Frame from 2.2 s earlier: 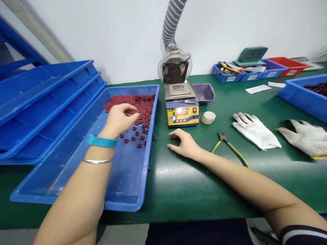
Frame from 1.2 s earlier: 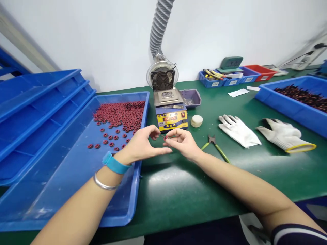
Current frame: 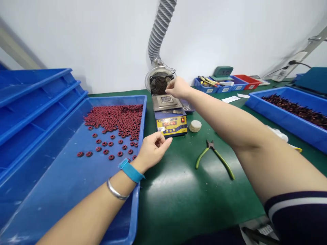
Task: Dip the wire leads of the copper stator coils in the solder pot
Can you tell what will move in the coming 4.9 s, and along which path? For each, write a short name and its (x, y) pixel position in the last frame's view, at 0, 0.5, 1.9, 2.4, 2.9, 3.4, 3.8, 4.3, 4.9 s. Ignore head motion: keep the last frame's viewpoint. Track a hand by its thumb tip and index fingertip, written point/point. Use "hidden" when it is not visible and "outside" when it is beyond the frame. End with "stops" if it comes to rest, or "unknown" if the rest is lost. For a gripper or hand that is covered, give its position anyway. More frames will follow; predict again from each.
shallow blue plastic tray: (84, 167) (84, 167) (84, 167) (84, 167) (84, 167) (84, 167) (84, 167) (82, 212) (79, 192)
small red copper coil: (167, 91) (163, 95) (174, 142) (175, 145) hidden hidden hidden hidden hidden
left hand: (173, 139)/(163, 147) (174, 142)/(165, 148) (175, 141)/(167, 141) (156, 125)/(151, 131) (178, 153)/(166, 147) unknown
right hand: (167, 92)/(167, 92) (164, 96)/(164, 96) (170, 146)/(174, 140) (171, 144)/(173, 140) unknown

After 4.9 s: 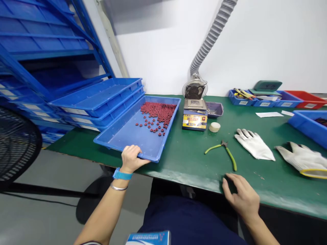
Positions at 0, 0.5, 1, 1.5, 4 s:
shallow blue plastic tray: (145, 127) (138, 106) (140, 108) (140, 119) (130, 116)
left hand: (153, 155)/(140, 155) (144, 124)/(126, 125) (142, 133)/(128, 133) (150, 155)/(137, 156) (116, 165)/(100, 154)

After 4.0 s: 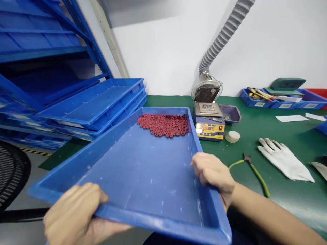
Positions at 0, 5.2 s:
shallow blue plastic tray: (148, 167) (147, 177)
right hand: (206, 216)/(214, 201) (211, 185)/(221, 193)

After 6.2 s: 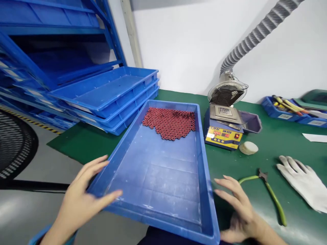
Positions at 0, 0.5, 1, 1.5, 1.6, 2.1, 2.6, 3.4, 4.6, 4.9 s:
left hand: (121, 187)/(113, 162) (153, 128)/(149, 124) (147, 125)/(145, 124) (152, 128)/(148, 126) (161, 135)/(154, 131) (171, 141)/(163, 131) (195, 137)/(197, 111) (194, 134)/(198, 114) (195, 128)/(196, 113) (194, 129)/(198, 114)
right hand: (216, 235)/(215, 194) (225, 203)/(228, 188) (227, 200)/(228, 189) (227, 198)/(228, 189) (227, 198)/(228, 189) (228, 196)/(229, 190) (228, 191)/(229, 186) (222, 192)/(224, 187) stops

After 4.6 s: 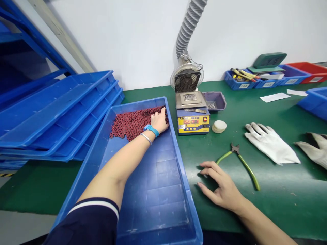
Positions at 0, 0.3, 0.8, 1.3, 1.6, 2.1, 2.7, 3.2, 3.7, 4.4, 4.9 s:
left hand: (168, 123)/(164, 108) (167, 125)/(167, 108) (167, 127)/(165, 108) (162, 127)/(156, 110) (125, 154)/(123, 150) (124, 140)/(120, 139) (121, 140)/(116, 138) (117, 127)/(116, 131) (118, 120)/(117, 128) (119, 126)/(115, 132) (111, 117)/(109, 122)

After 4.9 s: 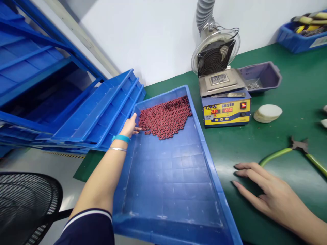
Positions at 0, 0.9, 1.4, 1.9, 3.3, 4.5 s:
left hand: (136, 114)/(134, 118) (142, 107)/(140, 116) (138, 109)/(135, 117) (142, 112)/(138, 118) (136, 108)/(137, 118) (139, 114)/(138, 120)

